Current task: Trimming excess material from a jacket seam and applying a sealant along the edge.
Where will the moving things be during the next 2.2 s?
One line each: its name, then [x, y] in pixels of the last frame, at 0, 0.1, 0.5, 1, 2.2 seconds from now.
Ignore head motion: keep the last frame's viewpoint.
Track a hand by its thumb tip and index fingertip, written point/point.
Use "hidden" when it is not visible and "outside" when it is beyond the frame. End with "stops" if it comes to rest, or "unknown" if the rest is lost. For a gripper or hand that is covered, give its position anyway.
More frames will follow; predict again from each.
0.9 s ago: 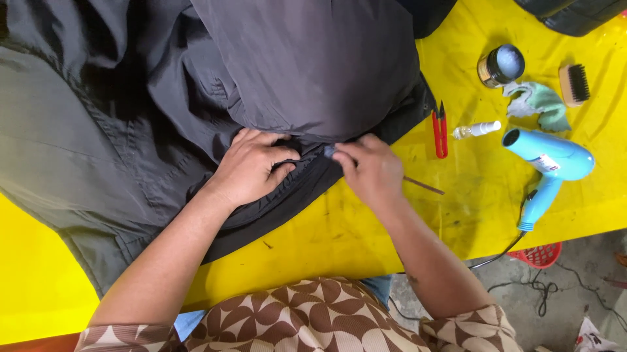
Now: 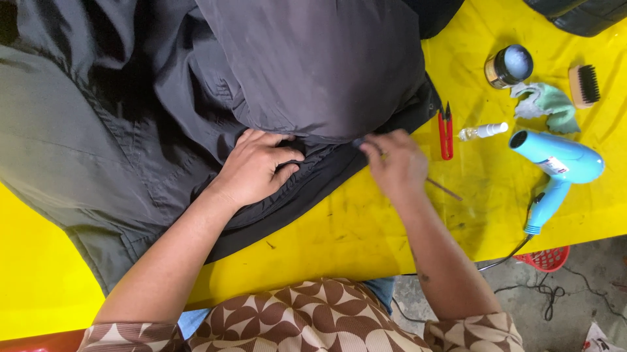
right hand: [362, 146]/[370, 140] [353, 151]/[359, 148] [375, 138]/[382, 134] [372, 140]/[377, 137] [379, 138]/[381, 139]

